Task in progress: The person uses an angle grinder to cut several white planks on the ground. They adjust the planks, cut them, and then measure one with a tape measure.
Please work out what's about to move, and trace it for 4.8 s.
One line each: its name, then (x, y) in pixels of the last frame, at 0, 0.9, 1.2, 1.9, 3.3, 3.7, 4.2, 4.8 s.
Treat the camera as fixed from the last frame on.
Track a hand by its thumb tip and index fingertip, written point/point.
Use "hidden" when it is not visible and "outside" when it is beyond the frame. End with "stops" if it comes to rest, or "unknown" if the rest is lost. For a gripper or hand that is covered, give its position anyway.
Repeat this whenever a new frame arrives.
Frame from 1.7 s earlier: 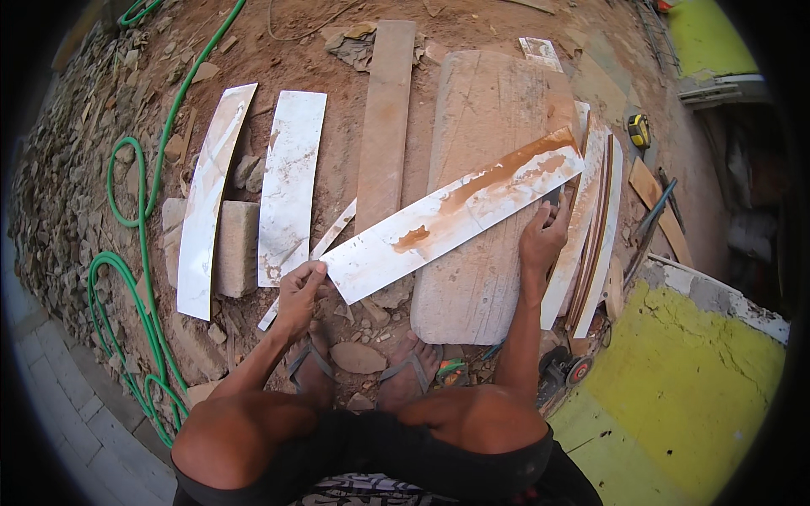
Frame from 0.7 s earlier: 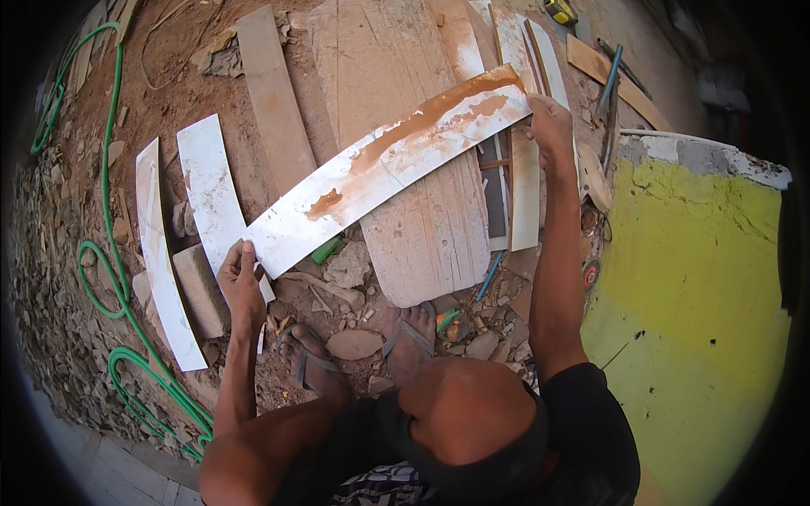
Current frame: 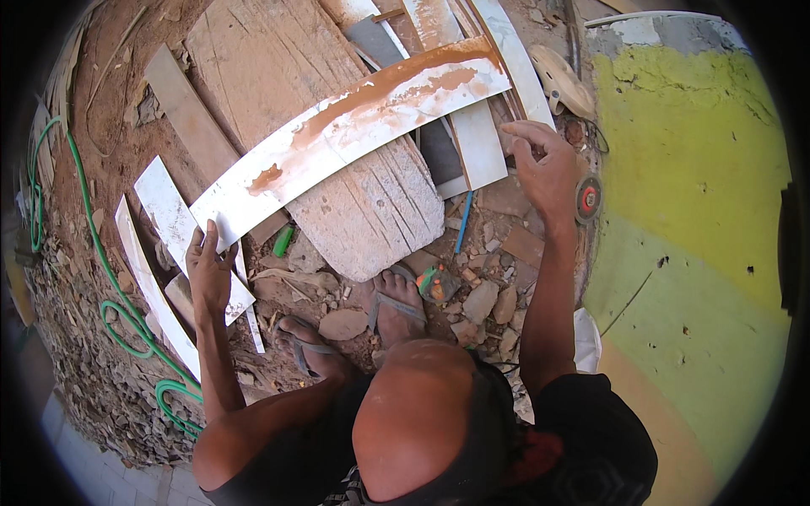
white marble-patterned tile plank: (348, 126) (266, 224) (156, 244) (177, 268) (231, 141) (250, 131) (264, 130) (256, 141)
beige clog sandal: (562, 82) (562, 82) (562, 82) (562, 82) (562, 82) (557, 86) (326, 87) (289, 136)
left hand: (207, 225)/(217, 219) (201, 318)/(210, 284) (170, 365)/(167, 330) (207, 374)/(198, 351) (204, 294)/(210, 272) (219, 270)/(227, 252) (232, 271)/(233, 249) (231, 267)/(235, 246)
right hand: (514, 134)/(511, 120) (460, 115)/(454, 99) (413, 113)/(409, 96) (292, 187)/(287, 165) (549, 70)/(573, 65) (554, 91)/(571, 88) (372, 122)/(351, 69) (335, 165)/(317, 96)

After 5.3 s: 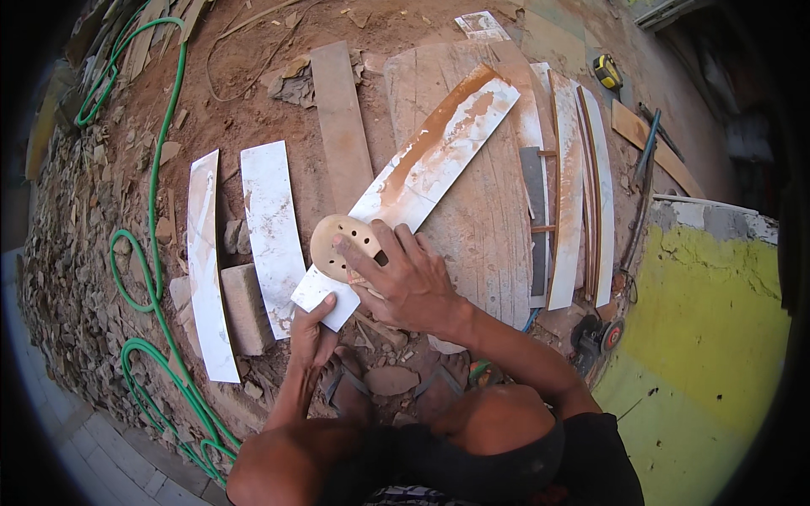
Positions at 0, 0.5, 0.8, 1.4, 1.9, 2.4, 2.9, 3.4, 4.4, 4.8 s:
white marble-patterned tile plank: (408, 187) (402, 200) (403, 195) (392, 193) (390, 206) (401, 200) (398, 199) (400, 198) (393, 205) (430, 209)
beige clog sandal: (352, 253) (441, 100) (490, 50) (537, 149) (448, 131) (548, 79) (430, 194) (539, 92) (619, 204) (621, 219)
left hand: (334, 296)/(330, 270) (333, 297)/(329, 275) (328, 296)/(323, 274) (326, 317)/(319, 284) (333, 314)/(323, 285) (333, 310)/(324, 281) (336, 311)/(325, 284) (332, 307)/(321, 280) (300, 317)/(297, 284) (303, 259)/(301, 236)
right hand: (362, 285)/(345, 241) (443, 123)/(446, 81) (489, 68)/(502, 32) (535, 180)/(556, 132) (458, 161)/(445, 122) (531, 103)/(545, 62) (442, 225)/(425, 188) (529, 117)/(542, 78) (619, 194)/(648, 180) (567, 216)/(576, 199)

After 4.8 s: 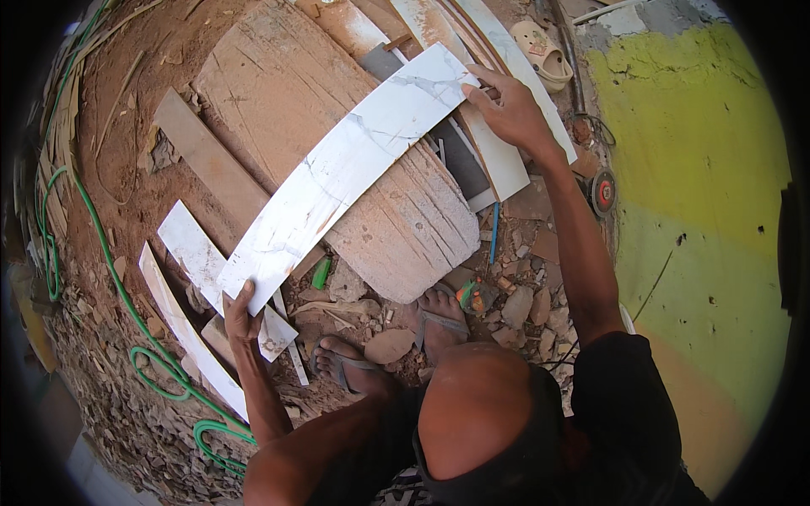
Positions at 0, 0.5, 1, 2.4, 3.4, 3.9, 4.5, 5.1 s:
white marble-patterned tile plank: (339, 164) (327, 149) (349, 164) (342, 179) stops
green and orange tape measure: (473, 297) (473, 297) (501, 301) (203, 290) (216, 284) (212, 286) (216, 284) (211, 289)
left hand: (250, 283)/(244, 262) (219, 253)/(229, 248) (232, 274)/(216, 274) (212, 285)/(218, 276) (222, 266)/(229, 266) (223, 267)/(229, 269) (227, 266)/(230, 269) (222, 271)/(226, 272)
right hand: (467, 89)/(473, 66) (499, 275)/(500, 252) (500, 325)/(485, 268) (399, 91)/(409, 92) (408, 86)/(423, 81) (412, 82)/(421, 81) (421, 79)/(430, 78) (422, 87)/(417, 76)

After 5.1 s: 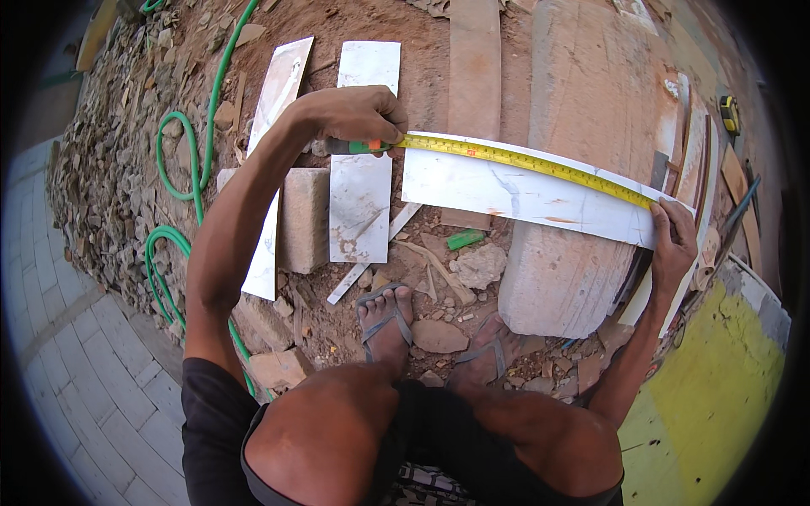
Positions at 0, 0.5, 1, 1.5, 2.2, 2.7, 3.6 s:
green and orange tape measure: (363, 145) (356, 141) (348, 142) (341, 141) (340, 140) (327, 181) (361, 198)
left hand: (400, 145)/(391, 147) (392, 137)/(383, 149) (381, 133)/(373, 147) (379, 130)/(370, 141) (382, 128)/(373, 139) (372, 165)/(363, 179) (396, 191)/(396, 194)
right hand: (661, 212)/(664, 200) (657, 219)/(661, 201) (654, 214)/(656, 196) (656, 209)/(658, 190) (662, 208)/(661, 187) (659, 244)/(661, 223) (656, 261)/(656, 244)

